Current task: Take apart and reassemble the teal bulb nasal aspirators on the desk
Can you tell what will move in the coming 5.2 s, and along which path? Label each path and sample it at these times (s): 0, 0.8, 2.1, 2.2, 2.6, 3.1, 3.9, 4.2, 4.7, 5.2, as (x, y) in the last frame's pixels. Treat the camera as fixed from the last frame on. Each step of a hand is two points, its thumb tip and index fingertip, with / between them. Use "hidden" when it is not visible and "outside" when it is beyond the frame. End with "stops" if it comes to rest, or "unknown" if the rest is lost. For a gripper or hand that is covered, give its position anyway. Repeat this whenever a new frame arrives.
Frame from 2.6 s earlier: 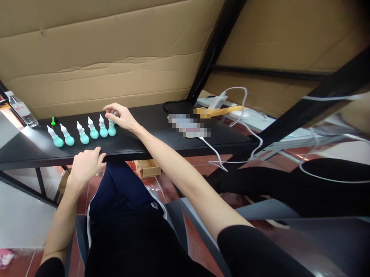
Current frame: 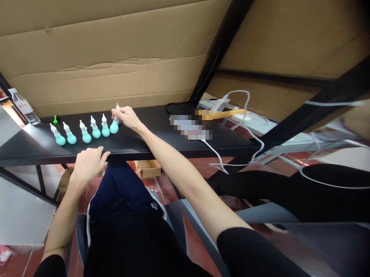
teal aspirator bulb: (114, 127) (109, 152) (113, 152) (115, 153) (122, 160) (117, 171) (103, 159) (103, 155) (104, 156) (114, 151)
white aspirator tip: (116, 115) (121, 144) hidden hidden (148, 136) stops
clear aspirator collar: (115, 120) (116, 147) (120, 147) (122, 148) (128, 157) (146, 159) (134, 139) (134, 139) (137, 137) (138, 136)
left hand: (106, 153)/(101, 155) (117, 151)/(114, 149) (118, 151)/(113, 151) (120, 152)/(115, 152) (131, 162)/(122, 161) (127, 182)/(132, 163) (105, 165)/(110, 162) (105, 160)/(112, 155) (106, 158)/(114, 153) (119, 156)/(120, 139)
right hand: (109, 107)/(112, 121) (122, 140)/(115, 147) (143, 134)/(141, 128) (134, 139)/(131, 138) (121, 154)/(130, 158) (136, 150)/(140, 157) (133, 142)/(131, 132) (135, 140)/(132, 132) stops

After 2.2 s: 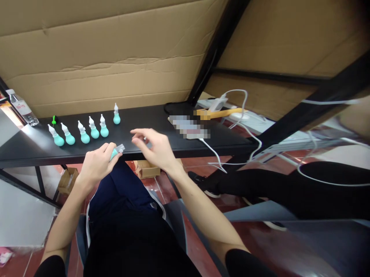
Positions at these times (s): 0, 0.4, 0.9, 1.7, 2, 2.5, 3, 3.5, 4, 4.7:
teal aspirator bulb: (113, 153) (120, 161) (114, 172) (100, 160) (101, 156) (102, 157) (111, 152) (133, 136) (156, 125) (153, 126)
clear aspirator collar: (120, 148) (126, 158) (144, 160) (133, 139) (133, 139) (136, 137) (137, 136) stops
left hand: (118, 153)/(113, 152) (129, 162)/(121, 161) (125, 183)/(129, 164) (102, 166)/(108, 163) (103, 161)/(110, 156) (104, 159)/(112, 154) (117, 157)/(118, 140) (122, 158)/(119, 134) (111, 150)/(109, 135) (94, 143)/(89, 132)
right hand: (132, 140)/(129, 138) (119, 154)/(128, 159) (133, 151)/(138, 158) (132, 142)/(130, 132) (134, 140)/(131, 132) (137, 138)/(132, 135) (134, 139)/(130, 133) (136, 137)/(136, 132) (157, 127)/(158, 118) (151, 131)/(152, 120)

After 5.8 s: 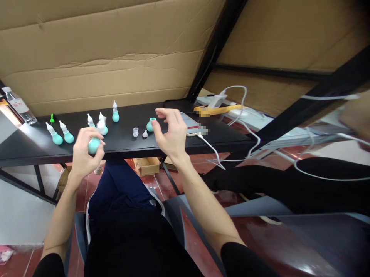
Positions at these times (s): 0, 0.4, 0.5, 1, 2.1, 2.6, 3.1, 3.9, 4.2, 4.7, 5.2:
teal aspirator bulb: (94, 145) (112, 166) (112, 172) (111, 173) (114, 161) (116, 170) (101, 168) (101, 167) (103, 167) (101, 168) (100, 161)
white aspirator tip: (101, 125) (132, 157) (141, 164) (155, 132) (151, 134) stops
clear aspirator collar: (98, 133) (124, 160) (127, 170) (126, 171) (126, 157) (131, 168) (137, 133) (131, 135) stops
left hand: (100, 145)/(101, 141) (125, 168)/(127, 161) (128, 176)/(131, 170) (127, 177)/(129, 171) (128, 163)/(120, 155) (128, 181)/(130, 171) (115, 174)/(116, 166) (117, 172)/(118, 165) (119, 173)/(119, 166) (118, 174)/(118, 166) (117, 163)/(115, 157)
right hand: (152, 122)/(151, 113) (130, 159)/(127, 161) (139, 162)/(133, 167) (151, 128)/(154, 132) (121, 160)/(120, 159) (135, 171)/(131, 171) (134, 136)/(132, 133) (132, 138)/(129, 136) (131, 137)/(129, 132) (129, 139)/(129, 135) (129, 140)/(128, 132)

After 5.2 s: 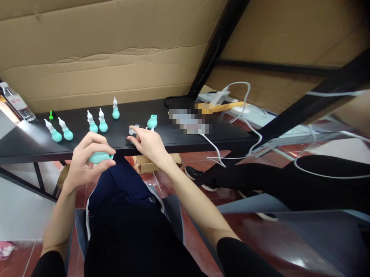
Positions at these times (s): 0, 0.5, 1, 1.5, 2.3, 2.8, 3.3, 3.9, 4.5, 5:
teal aspirator bulb: (101, 158) (112, 142) (141, 110) (140, 122) stops
teal aspirator bulb: (116, 114) (116, 114) (116, 114) (116, 114) (115, 115) (105, 154) (122, 163) (118, 155) stops
white aspirator tip: (115, 101) (115, 101) (115, 101) (115, 101) (114, 102) (117, 151) (159, 133) (158, 128) stops
clear aspirator collar: (116, 106) (116, 106) (116, 106) (116, 106) (114, 108) (111, 152) (134, 161) (130, 152) (127, 150) (127, 150)
left hand: (117, 160)/(116, 154) (119, 144)/(112, 139) (113, 141)/(108, 133) (108, 141)/(105, 132) (106, 141)/(103, 133) (124, 152)/(121, 146) (134, 166)/(132, 161) (123, 155)/(125, 154) stops
right hand: (129, 137)/(128, 129) (114, 151)/(113, 142) (141, 118)/(138, 106) (141, 127)/(140, 120) (115, 108)/(112, 104) (123, 144)/(127, 148) (155, 130)/(157, 131) (158, 132)/(152, 127) stops

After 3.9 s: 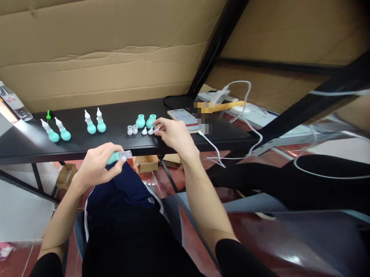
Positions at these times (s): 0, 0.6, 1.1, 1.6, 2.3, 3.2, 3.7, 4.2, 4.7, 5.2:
teal aspirator bulb: (114, 158) (113, 159) (113, 158) (113, 158) (113, 158) (105, 149) (102, 148) (94, 142) stops
clear aspirator collar: (126, 155) (123, 153) (124, 152) (124, 152) (124, 149) (122, 148) (134, 132) (121, 130) stops
left hand: (121, 157)/(122, 155) (121, 155)/(122, 153) (122, 154)/(122, 153) (122, 154)/(122, 153) (119, 153)/(119, 150) (117, 149)/(119, 143) (113, 145)/(110, 134) (97, 144)/(102, 134) (97, 144)/(101, 133) (109, 144)/(89, 121)
right hand: (157, 132)/(151, 127) (158, 130)/(152, 128) (158, 130)/(153, 129) (157, 129)/(154, 128) (115, 154)/(122, 154) (120, 152)/(127, 152) (133, 135)/(135, 133) (122, 131)/(122, 129) (126, 133)/(124, 132) (97, 140)/(94, 138)

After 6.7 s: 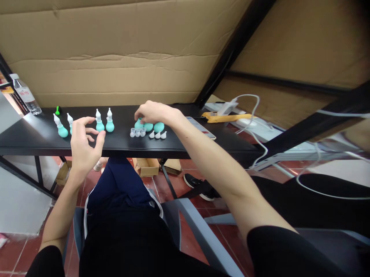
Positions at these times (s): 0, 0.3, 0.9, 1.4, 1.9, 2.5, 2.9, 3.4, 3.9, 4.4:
teal aspirator bulb: (110, 126) (110, 126) (110, 126) (116, 152) (107, 144) (112, 149) (124, 161) (124, 158) (122, 154) (120, 150)
white aspirator tip: (109, 112) (109, 112) (109, 112) (131, 143) (170, 133) stops
clear aspirator collar: (109, 119) (109, 119) (109, 118) (124, 149) (118, 139) (122, 142) (137, 151) (137, 149) stops
left hand: (101, 132)/(95, 121) (101, 133)/(95, 122) (101, 133)/(97, 123) (122, 149)/(128, 147) (116, 145)/(115, 140) (118, 146)/(116, 146) (128, 155)/(129, 152) (129, 153)/(132, 147) (129, 152)/(132, 146) (128, 149)/(123, 143)
right hand: (142, 123)/(135, 121) (143, 123)/(134, 120) (110, 113)/(108, 113) (129, 138)/(132, 143) (172, 132)/(166, 133) (169, 130)/(164, 123) (130, 153)/(134, 155) (129, 148)/(139, 153) (130, 148)/(141, 153) (130, 148)/(136, 150)

